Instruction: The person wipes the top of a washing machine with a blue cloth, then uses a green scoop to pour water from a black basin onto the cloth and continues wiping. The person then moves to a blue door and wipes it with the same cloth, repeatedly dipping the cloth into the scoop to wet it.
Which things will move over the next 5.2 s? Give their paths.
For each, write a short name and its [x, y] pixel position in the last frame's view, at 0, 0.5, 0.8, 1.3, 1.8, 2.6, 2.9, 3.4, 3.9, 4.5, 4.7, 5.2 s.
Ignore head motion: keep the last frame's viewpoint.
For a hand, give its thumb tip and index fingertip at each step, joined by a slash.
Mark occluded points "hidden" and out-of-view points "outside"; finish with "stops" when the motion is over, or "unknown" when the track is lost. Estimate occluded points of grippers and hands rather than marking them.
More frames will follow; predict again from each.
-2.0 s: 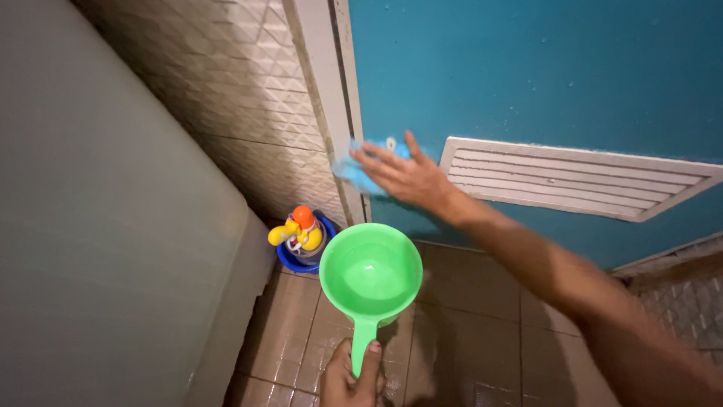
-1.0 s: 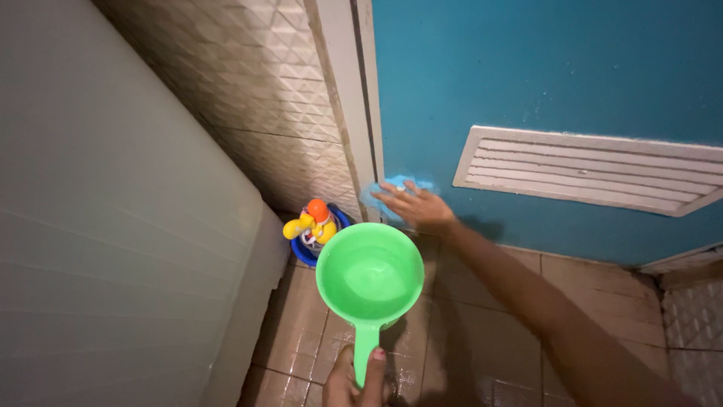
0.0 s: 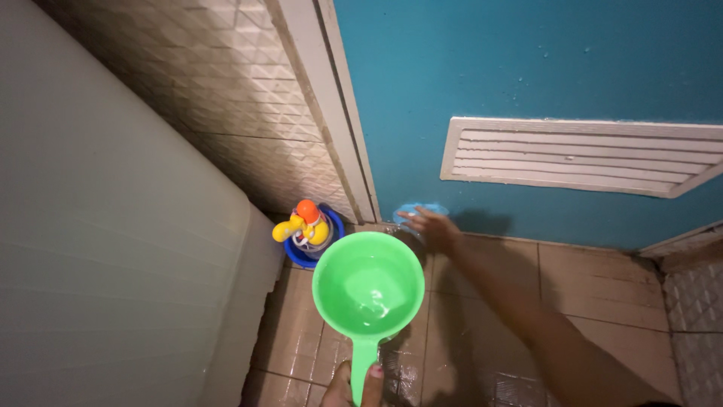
green plastic scoop: [368, 291] [379, 287] [385, 286] [391, 297] [391, 299] [390, 296] [387, 295] [394, 291] [405, 291] [409, 285] [414, 289] [402, 276]
blue cloth: [419, 215] [523, 230] [575, 241] [602, 254] [504, 226] [424, 198] [485, 206] [600, 243] [673, 255] [601, 222] [555, 201] [447, 170]
left hand: [374, 366]/[370, 367] [382, 364]/[380, 369] [383, 366]/[382, 372] [383, 379]/[376, 374] [380, 375]/[374, 373] [376, 371]/[372, 370] [377, 371]/[373, 370] [385, 360]/[379, 360] [392, 359]/[385, 359] [400, 359]/[393, 359] [406, 363]/[398, 363] [400, 356]/[399, 357]
right hand: [415, 235]/[402, 225] [522, 255]/[494, 242] [583, 275]/[561, 258] [605, 291]/[574, 268] [499, 242]/[473, 228] [439, 231]/[408, 209] [488, 226]/[471, 214] [609, 274]/[583, 250] [686, 295]/[685, 292] [607, 252]/[598, 242] [561, 232]/[555, 224] [452, 196]/[455, 192]

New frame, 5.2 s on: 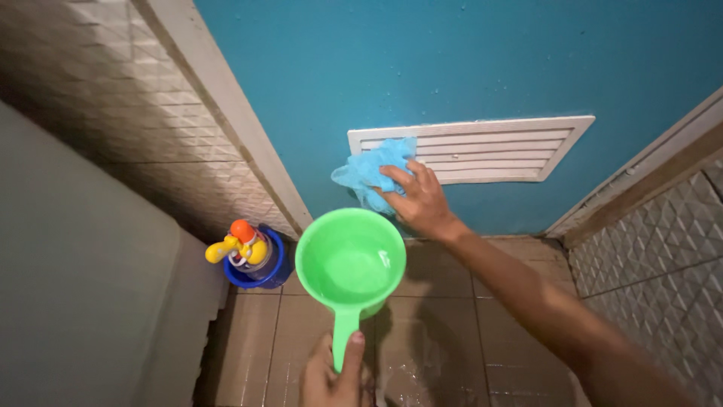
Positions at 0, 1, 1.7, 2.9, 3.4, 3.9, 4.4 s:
green plastic scoop: [350, 267] [296, 218] [295, 218] [316, 214] [321, 216] [335, 226] [345, 237]
blue cloth: [374, 172] [363, 160] [386, 161] [516, 158] [511, 172] [482, 212] [409, 241]
left hand: [358, 336]/[359, 340] [311, 260]/[320, 270] [308, 265]/[315, 275] [322, 259]/[328, 275] [327, 259]/[331, 274] [342, 266]/[343, 278] [358, 274]/[345, 281]
right hand: [382, 193]/[383, 189] [376, 178]/[366, 170] [394, 171]/[378, 159] [504, 186]/[520, 145] [506, 200]/[519, 159] [480, 231]/[496, 205] [412, 257]/[413, 235]

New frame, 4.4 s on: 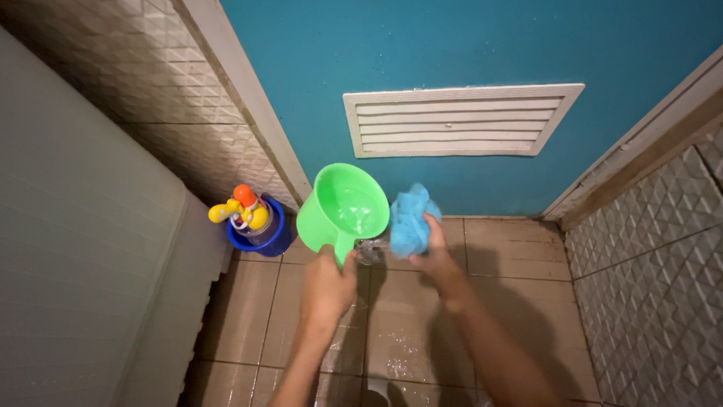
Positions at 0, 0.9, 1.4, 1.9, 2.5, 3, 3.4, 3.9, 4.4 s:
green plastic scoop: [342, 211] [344, 220] [345, 212] [341, 223] [337, 228] [338, 231] [342, 231] [345, 237] [355, 232]
blue cloth: [412, 220] [395, 241] [387, 245] [395, 253] [482, 232] [501, 248] [407, 250] [407, 247] [493, 251]
left hand: [353, 250]/[340, 256] [355, 254]/[342, 259] [351, 248]/[341, 256] [346, 264]/[337, 273] [340, 270]/[336, 284] [340, 273]/[335, 281] [345, 272]/[340, 281] [346, 279]/[338, 295] [354, 276]/[345, 290]
right hand: [415, 237]/[417, 214] [395, 231]/[384, 233] [380, 242]/[398, 219] [372, 268]/[378, 250] [474, 240]/[473, 226] [478, 243]/[487, 233] [384, 253]/[391, 232] [380, 260]/[381, 238] [477, 252]/[482, 238]

